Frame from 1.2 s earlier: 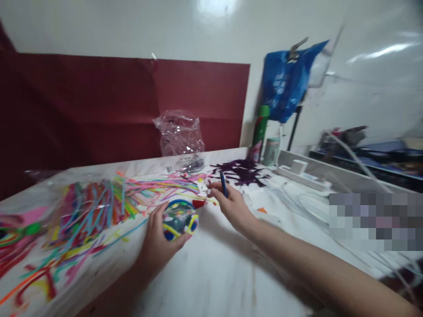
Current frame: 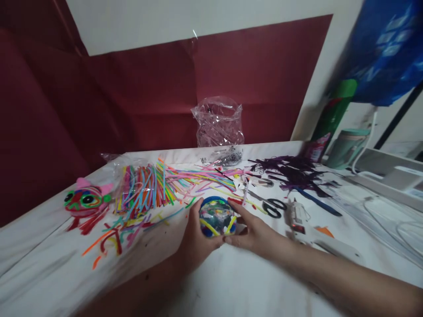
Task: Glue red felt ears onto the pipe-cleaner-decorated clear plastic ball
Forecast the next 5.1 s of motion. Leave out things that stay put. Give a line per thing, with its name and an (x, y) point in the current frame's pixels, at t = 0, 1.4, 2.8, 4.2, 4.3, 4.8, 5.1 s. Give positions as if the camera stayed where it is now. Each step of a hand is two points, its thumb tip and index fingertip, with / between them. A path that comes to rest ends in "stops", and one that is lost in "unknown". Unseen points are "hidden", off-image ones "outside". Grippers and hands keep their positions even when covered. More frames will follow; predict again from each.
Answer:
clear plastic ball decorated with pipe cleaners: (217, 217) (210, 214) (209, 211) (204, 226) stops
left hand: (223, 236)/(203, 201) (201, 221)/(196, 201) unknown
right hand: (224, 238)/(224, 201) (221, 226)/(222, 206) (222, 219)/(220, 210) (218, 245)/(219, 213) (218, 247)/(220, 214) (219, 241)/(221, 211) (219, 241)/(220, 212)

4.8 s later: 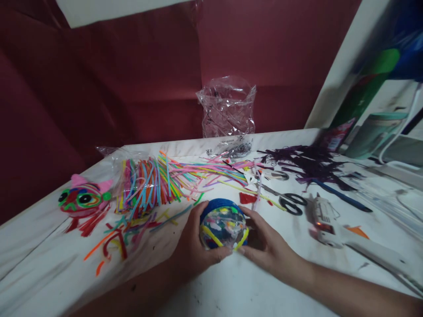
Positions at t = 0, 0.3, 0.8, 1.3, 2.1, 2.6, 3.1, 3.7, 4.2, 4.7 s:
clear plastic ball decorated with pipe cleaners: (223, 226) (222, 227) (222, 230) (242, 261) (234, 245) (240, 246) (240, 246) (241, 247) (241, 251) (242, 253)
red triangular felt ear: (237, 235) (237, 235) (237, 235) (237, 235) (228, 197) (234, 213) (236, 211) (225, 213) stops
left hand: (226, 250)/(207, 205) (228, 252)/(208, 206) (219, 242)/(208, 205) (244, 298)/(246, 250) (234, 271)/(220, 216) (246, 277)/(225, 219) unknown
right hand: (239, 246)/(238, 210) (240, 246)/(237, 211) (278, 184)/(270, 184) (284, 136)/(280, 149) (226, 198)/(221, 200) (234, 221)/(240, 237) (241, 220)/(260, 238) (243, 243)/(239, 217) (244, 247)/(233, 217) (244, 250)/(236, 219)

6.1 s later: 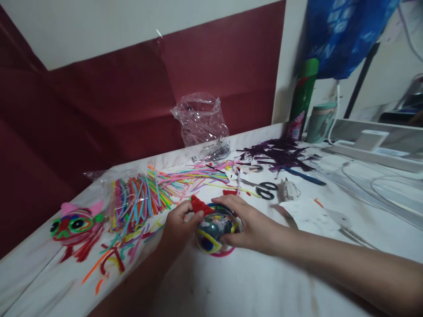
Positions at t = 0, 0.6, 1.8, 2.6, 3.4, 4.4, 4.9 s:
right hand: (228, 237)/(212, 203) (224, 219)/(217, 201) (228, 239)/(214, 202) stops

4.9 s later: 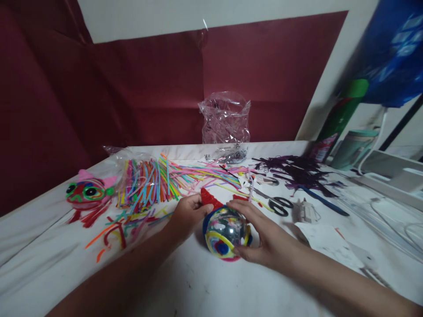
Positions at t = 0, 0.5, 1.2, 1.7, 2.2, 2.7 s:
clear plastic ball decorated with pipe cleaners: (227, 233) (226, 232) (229, 229) (231, 225) stops
red triangular felt ear: (210, 199) (206, 200) (199, 201) stops
white paper scrap: (329, 243) (329, 243) (331, 240) (333, 238) (339, 190) hidden
left hand: (216, 207)/(216, 206) (210, 206)/(204, 212) (230, 254)/(226, 201) (234, 238)/(222, 201) (232, 236)/(222, 200) (237, 238)/(218, 202)
right hand: (239, 246)/(227, 207) (241, 244)/(228, 207) (247, 241)/(231, 200) (335, 215)/(325, 212) (350, 196)/(338, 191) (339, 245)/(327, 237)

